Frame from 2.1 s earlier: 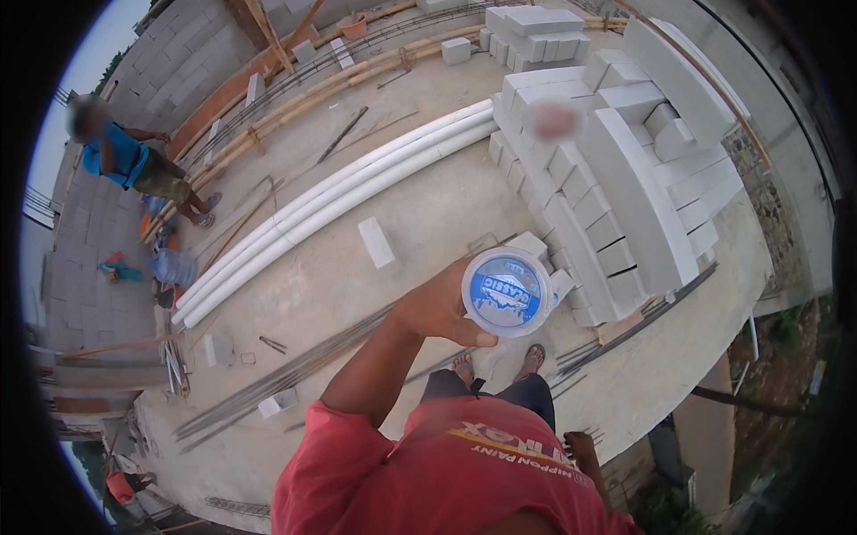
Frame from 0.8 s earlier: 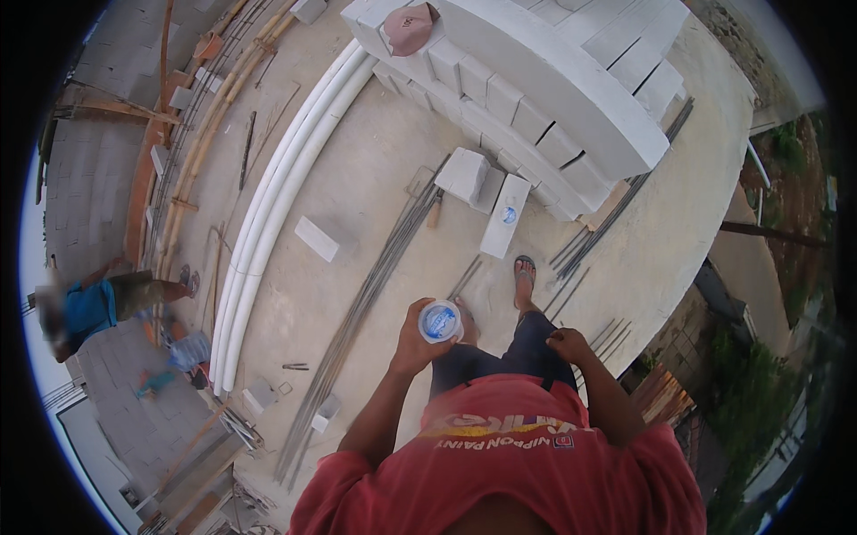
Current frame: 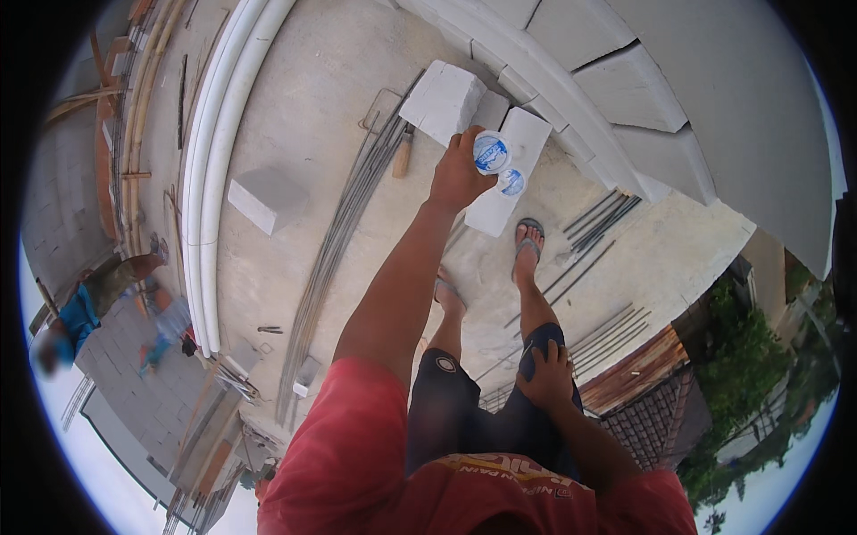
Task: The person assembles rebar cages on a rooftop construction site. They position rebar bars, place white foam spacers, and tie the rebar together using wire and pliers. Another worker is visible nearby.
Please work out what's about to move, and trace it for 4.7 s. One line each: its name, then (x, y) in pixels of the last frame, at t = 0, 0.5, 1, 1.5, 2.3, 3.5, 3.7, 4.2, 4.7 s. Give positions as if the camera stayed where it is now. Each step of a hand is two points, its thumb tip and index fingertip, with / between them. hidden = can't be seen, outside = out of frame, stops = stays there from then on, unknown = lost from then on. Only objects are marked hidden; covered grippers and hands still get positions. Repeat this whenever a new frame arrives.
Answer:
plastic water cup with blue label: (489, 151) (523, 141) (528, 143) stops
left hand: (494, 175)/(480, 130) (507, 155)/(524, 124) (510, 157)/(530, 122) (522, 165)/(532, 120) (453, 242)/(415, 206) (432, 441)/(430, 431) (409, 454)/(410, 445) (368, 451)/(371, 444) (362, 467)/(367, 461)

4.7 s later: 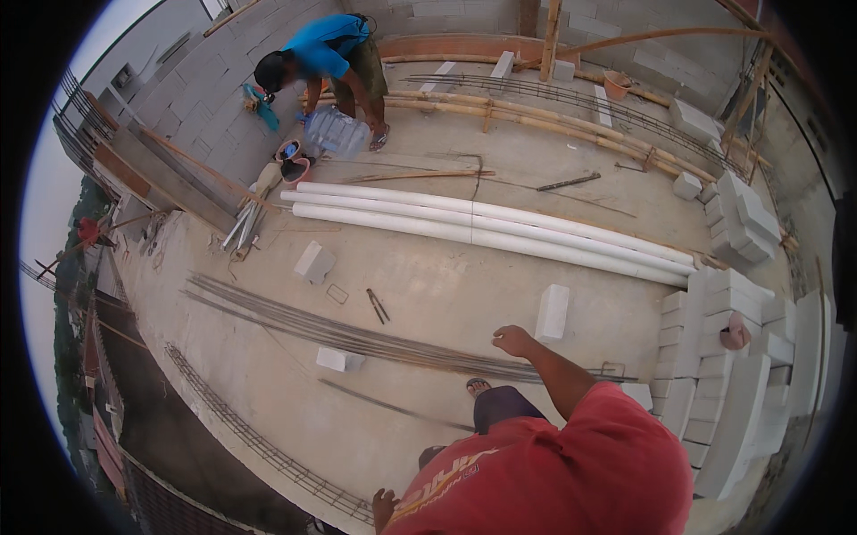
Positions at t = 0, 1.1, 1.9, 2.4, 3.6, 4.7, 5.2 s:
left hand: (390, 493)/(381, 489) (355, 470)/(351, 467) (327, 435)/(330, 433) (344, 472)/(346, 472) (343, 465)/(347, 466) (260, 250)/(252, 218) (353, 436)/(346, 422)
right hand: (493, 343)/(496, 336) (482, 394)/(487, 386) (519, 441)/(524, 442) (507, 417)/(512, 413) (511, 429)/(516, 424) (493, 420)/(499, 415) (538, 452)/(538, 445)

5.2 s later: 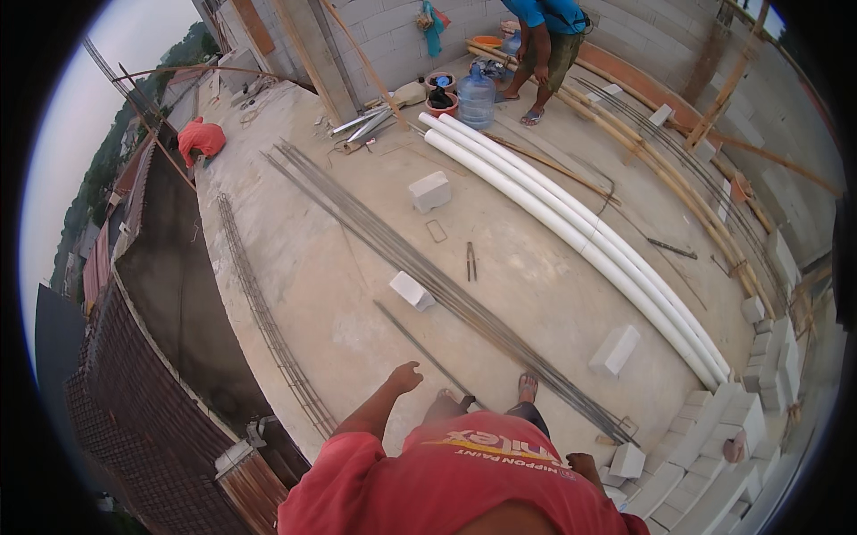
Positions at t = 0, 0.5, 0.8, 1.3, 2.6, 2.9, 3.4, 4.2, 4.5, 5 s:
white foam block: (430, 191) (430, 191) (430, 191) (430, 191) (430, 191) (430, 191) (430, 191) (435, 190) (418, 190) (401, 188)
left hand: (418, 375)/(416, 358) (364, 435)/(361, 430) (358, 402)/(355, 395) (330, 374)/(328, 371) (287, 212)/(293, 211) (273, 220)/(277, 222) (302, 214)/(303, 212) (304, 205)/(305, 204) stops
right hand: (565, 465)/(567, 459) (545, 363)/(550, 357) (530, 381)/(535, 379) (501, 351)/(504, 353) (377, 288)/(397, 298) (374, 231)/(396, 238) (398, 188)/(424, 192) (425, 191)/(445, 193) (406, 193)/(427, 192) (387, 191)/(407, 188)

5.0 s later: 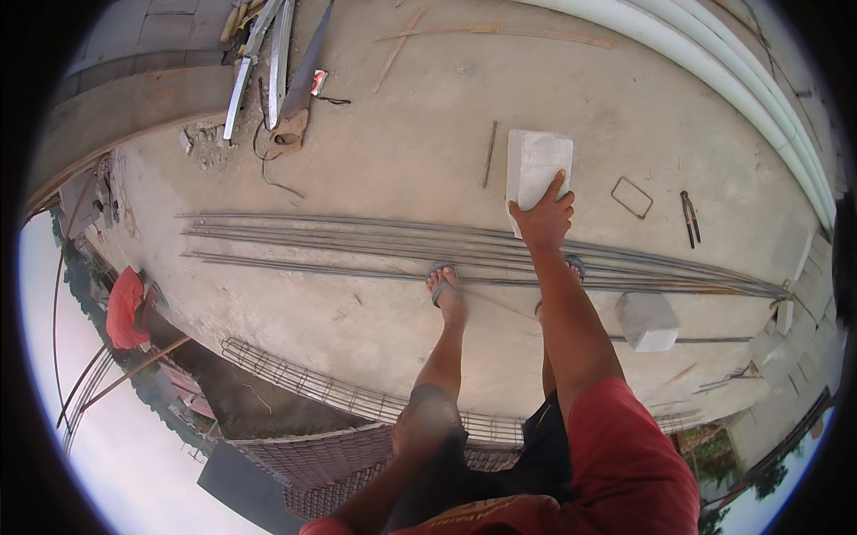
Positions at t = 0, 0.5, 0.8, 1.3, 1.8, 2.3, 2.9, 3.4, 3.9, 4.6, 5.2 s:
left hand: (444, 424)/(427, 405) (432, 424)/(418, 404) (439, 421)/(422, 400) (471, 457)/(454, 432) (453, 445)/(446, 417) (611, 458)/(598, 441) (683, 442)/(676, 434) (772, 357)/(768, 347) (803, 354)/(799, 346) unknown
right hand: (514, 205)/(562, 174) (497, 206)/(551, 174) (538, 244)/(577, 214) (634, 420)/(643, 406) (561, 487)/(564, 477) (590, 478)/(588, 473) (650, 475)/(650, 470) (701, 464)/(695, 458) (743, 423)/(736, 418) (755, 408)/(746, 407) (798, 321)/(790, 315)

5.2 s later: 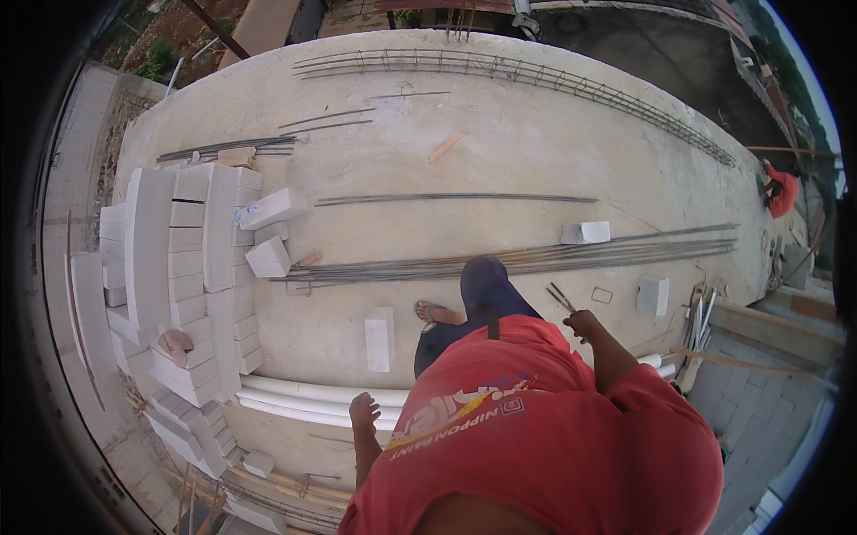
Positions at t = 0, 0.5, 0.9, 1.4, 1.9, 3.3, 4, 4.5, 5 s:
small bunch of rebar rods: (455, 195) (455, 195) (455, 195) (445, 200) (450, 200) (465, 194) (427, 213) (355, 150) (263, 115)
left hand: (366, 396)/(365, 393) (431, 369)/(426, 366) (502, 315)/(497, 316) (511, 291)/(509, 288) (509, 288)/(506, 285) (510, 274)/(508, 274) (444, 208)/(451, 216) (338, 135)/(342, 142) (250, 111)/(256, 114)
right hand: (563, 327)/(566, 322) (576, 313)/(579, 306) (557, 258)/(558, 249) (530, 201)/(526, 193) (532, 200)/(528, 195) (542, 201)/(546, 198) (599, 296)/(616, 296) (550, 227)/(562, 226) (408, 123)/(429, 121)

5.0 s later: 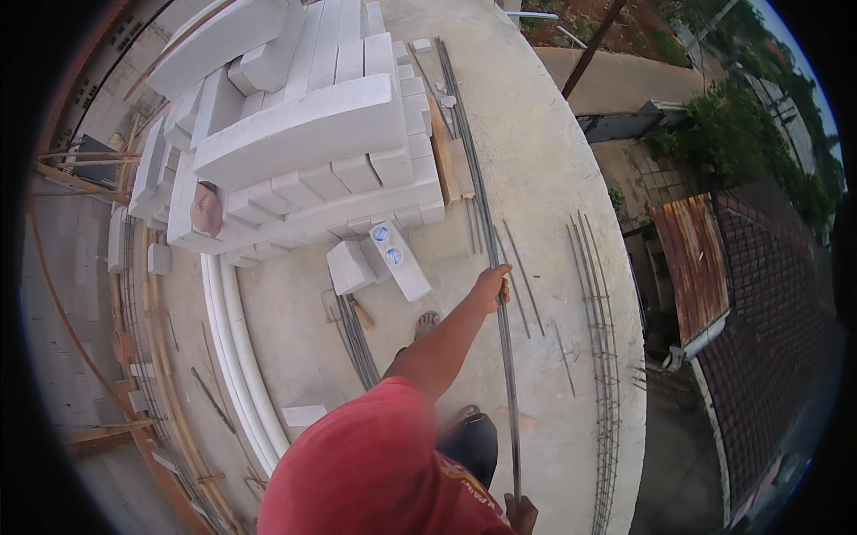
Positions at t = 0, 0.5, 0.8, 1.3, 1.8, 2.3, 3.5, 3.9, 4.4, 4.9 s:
small bunch of rebar rods: (502, 308) (482, 166) (494, 203) (500, 222) stops
left hand: (506, 264)/(504, 271) (362, 379)/(355, 378) (404, 400)/(397, 393) (423, 343)/(423, 332) (328, 365)/(327, 362) (408, 270)/(411, 265) (460, 507)/(463, 495) outside outside outside
right hand: (506, 495)/(512, 504) (513, 248)/(521, 262) (515, 266)/(521, 273) (507, 305)/(512, 302) (508, 419)/(509, 421) (355, 473)/(347, 472) outside outside/(319, 533) outside outside

